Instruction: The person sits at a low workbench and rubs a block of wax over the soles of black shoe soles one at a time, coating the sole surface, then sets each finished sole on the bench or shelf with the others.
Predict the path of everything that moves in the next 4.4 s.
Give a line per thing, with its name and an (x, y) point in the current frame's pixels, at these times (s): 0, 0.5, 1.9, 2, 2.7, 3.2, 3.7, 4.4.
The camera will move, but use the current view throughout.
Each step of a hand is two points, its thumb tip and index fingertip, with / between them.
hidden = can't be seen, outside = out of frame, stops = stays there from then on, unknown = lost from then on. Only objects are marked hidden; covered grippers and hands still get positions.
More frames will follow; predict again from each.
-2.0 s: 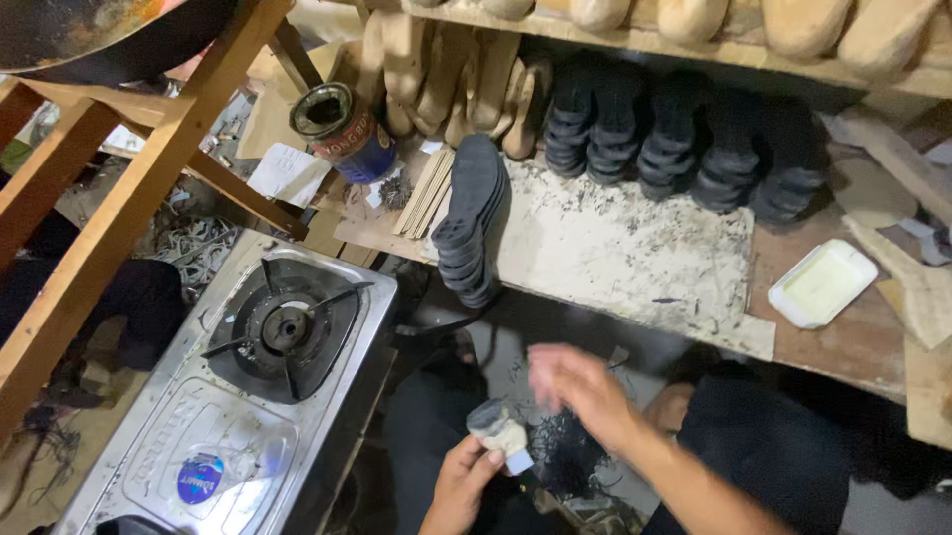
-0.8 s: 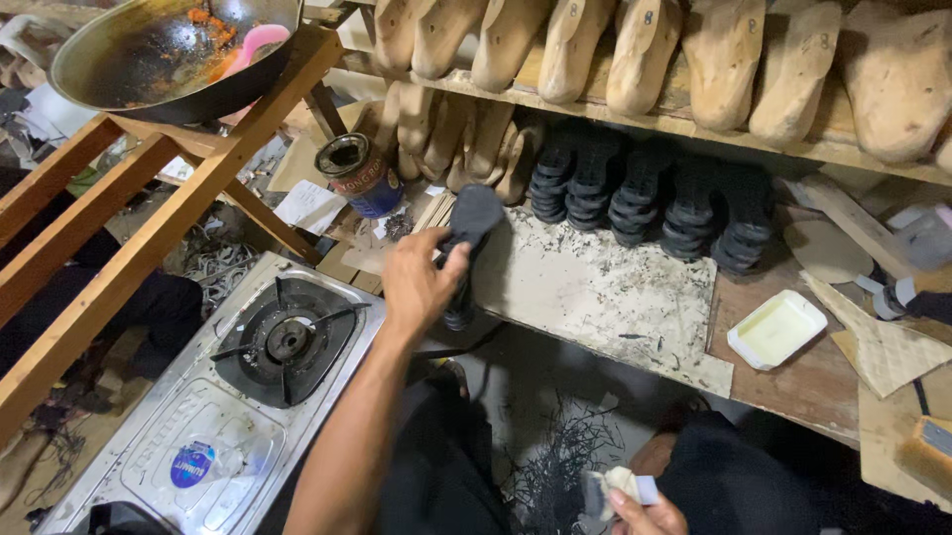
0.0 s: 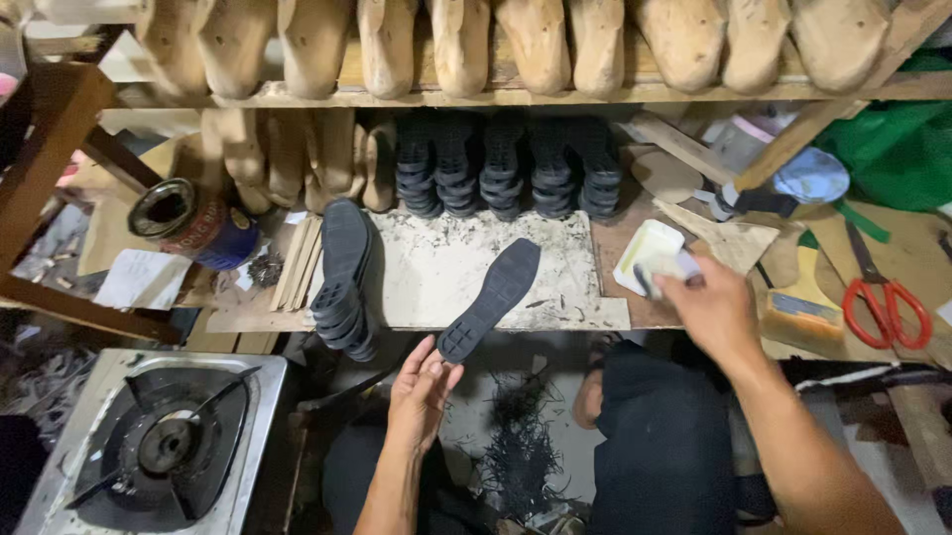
small whitish wax applicator pad: (663, 270) (648, 250) (523, 271) (510, 298) (549, 289) (523, 301) (487, 356) (516, 346)
black rubber shoe sole: (492, 299) (506, 305) (517, 322) (517, 319) (525, 314) (524, 314) (528, 302) (532, 300)
left hand: (438, 359)/(435, 332) (464, 361)/(463, 333) (471, 367)/(476, 340) (471, 366)/(476, 341) (475, 371)/(479, 343) (480, 366)/(485, 339) stops
right hand: (660, 284)/(670, 273) (644, 258)/(654, 246) (529, 270)/(525, 259) (521, 288)/(515, 276) (552, 300)/(549, 286) (528, 304)/(524, 290) (507, 362)/(485, 348) (522, 348)/(523, 330)

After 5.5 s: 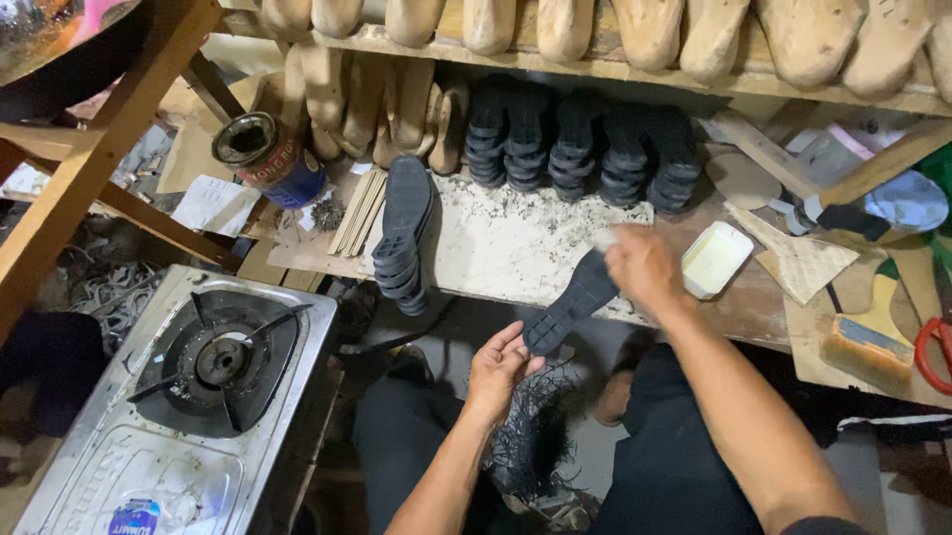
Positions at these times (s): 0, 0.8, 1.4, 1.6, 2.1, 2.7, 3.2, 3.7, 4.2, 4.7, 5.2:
small whitish wax applicator pad: (605, 241) (585, 374) (554, 484) hidden hidden hidden hidden (648, 394) (737, 276) (726, 268) (672, 267)
black rubber shoe sole: (576, 300) (579, 303) (624, 431) (782, 527) outside outside hidden hidden hidden hidden hidden
black rubber shoe sole: (402, 211) (402, 211) (402, 211) (402, 211) (402, 211) (402, 211) (402, 211) (412, 227) (457, 247) (560, 301) (565, 304)
left hand: (525, 345)/(523, 318) (521, 354)/(518, 328) (560, 417)/(566, 387) (686, 503)/(699, 466) outside outside (576, 361)/(576, 333) (421, 275)/(393, 253) (465, 285)/(451, 263) (518, 358)/(506, 321) (507, 351)/(508, 326)
right hand: (608, 242)/(608, 227) (590, 384)/(591, 365) (561, 486)/(561, 480) outside outside outside (559, 466)/(558, 442) (648, 406)/(649, 391) (734, 278)/(745, 268) (723, 279)/(733, 268) (670, 276)/(677, 261)

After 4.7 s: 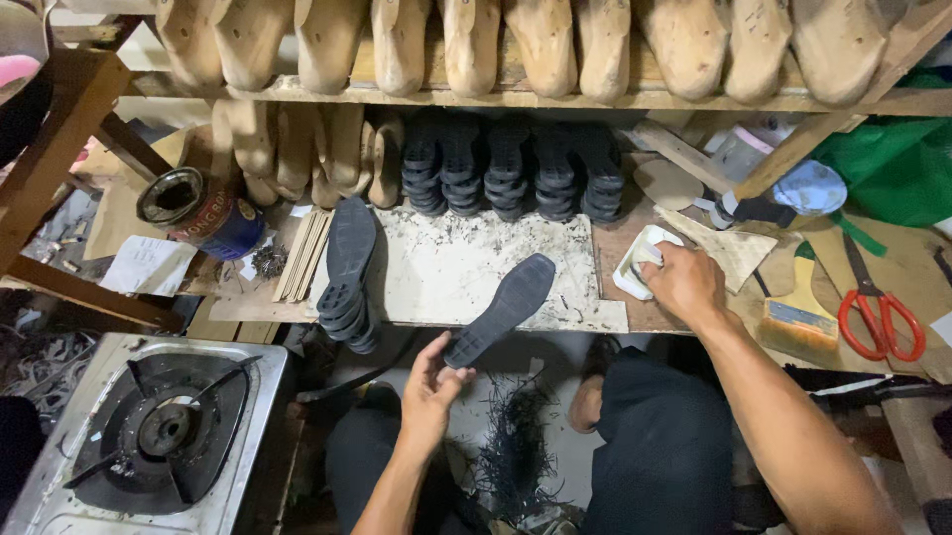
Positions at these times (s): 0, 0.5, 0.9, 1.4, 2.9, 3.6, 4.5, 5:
small whitish wax applicator pad: (646, 256) (593, 262) (552, 239) (549, 238) (464, 357) (495, 345) (515, 238) (541, 292)
black rubber shoe sole: (503, 309) (508, 311) (514, 307) (516, 306) (517, 293) (518, 297) (514, 305) (518, 305)
right hand: (644, 267)/(652, 255) (592, 269)/(598, 255) (549, 243)/(553, 231) (546, 250)/(544, 239) (491, 360)/(463, 350) (500, 348)/(501, 330) (522, 242)/(519, 229) (553, 295)/(548, 279)

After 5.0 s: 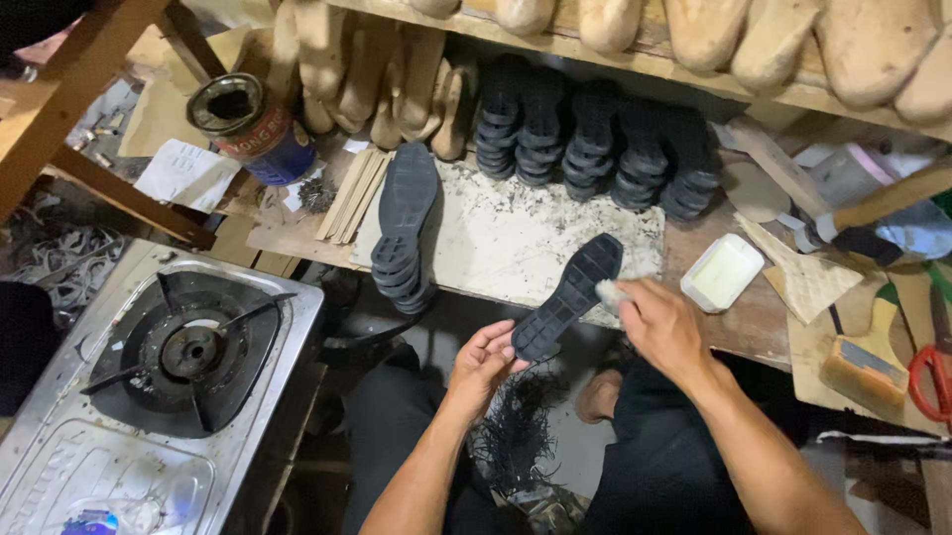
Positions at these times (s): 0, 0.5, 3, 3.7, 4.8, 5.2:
small whitish wax applicator pad: (611, 294) (645, 371) hidden (602, 286) (560, 321) (554, 300)
black rubber shoe sole: (568, 297) (589, 337) hidden hidden hidden hidden
black rubber shoe sole: (403, 204) (403, 204) (419, 214) (551, 301) (559, 298) (562, 296)
left hand: (510, 347)/(514, 319) (541, 401)/(540, 364) (432, 262)/(409, 232) (489, 348)/(489, 318) (495, 347)/(503, 324) (501, 348)/(507, 323)
right hand: (624, 301)/(621, 282) (646, 383)/(662, 353) unknown

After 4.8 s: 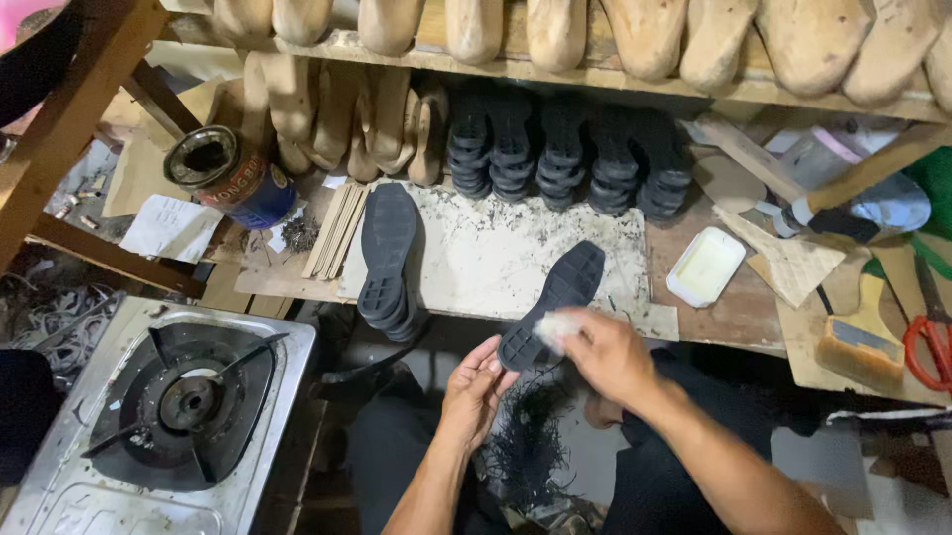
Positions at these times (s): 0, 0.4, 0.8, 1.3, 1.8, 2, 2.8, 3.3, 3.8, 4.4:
small whitish wax applicator pad: (556, 327) (549, 308) (511, 342) (549, 376) (556, 323) (532, 343) (572, 247) (565, 337) (626, 402) (728, 419)
black rubber shoe sole: (555, 305) (557, 302) (560, 291) (559, 295) (561, 292) (560, 292) (553, 305) (563, 301) (563, 312) (641, 476)
left hand: (497, 360)/(502, 336) (503, 360)/(506, 334) (502, 353)/(507, 328) (503, 348)/(507, 323) (506, 350)/(507, 322) (506, 351)/(507, 322) (504, 353)/(505, 324) (508, 356)/(508, 327) (513, 374)/(506, 340) (596, 522)/(586, 471)
right hand: (568, 323)/(562, 307) (557, 312)/(550, 295) (530, 352)/(513, 335) (574, 375)/(544, 364) (552, 336)/(550, 318) (546, 344)/(541, 324) (585, 246)/(582, 229) (584, 342)/(581, 324) (632, 405)/(642, 368) (677, 483)/(752, 431)

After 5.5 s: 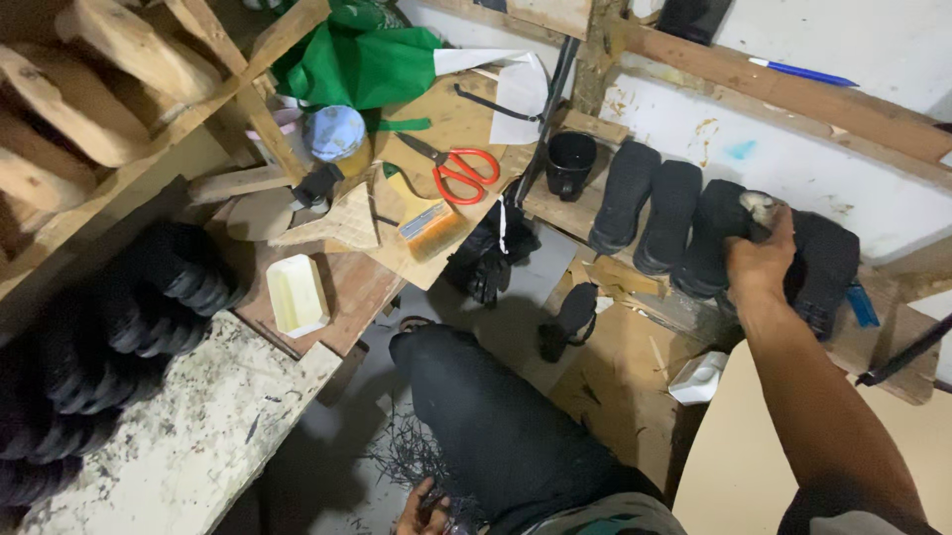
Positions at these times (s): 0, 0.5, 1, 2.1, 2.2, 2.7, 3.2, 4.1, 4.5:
small whitish wax applicator pad: (760, 207) (610, 218) (492, 226) (294, 247) (287, 248) (283, 254) (233, 341) (196, 318) (237, 395)
black rubber shoe sole: outside outside outside (233, 426) (242, 414) (244, 411) (252, 404) stops
left hand: (451, 479)/(431, 454) outside/(223, 532) outside (260, 501)/(233, 481) (263, 491)/(238, 468) (263, 490)/(236, 463) (255, 499)/(245, 463) (254, 490)/(248, 457) (254, 490)/(250, 456)
right hand: (729, 233)/(779, 192) (638, 232)/(650, 189) (493, 248)/(493, 226) (295, 255)/(292, 238) (291, 256)/(286, 239) (285, 261)/(283, 248) (234, 347)/(229, 328) (201, 330)/(190, 317) (241, 389)/(225, 378)

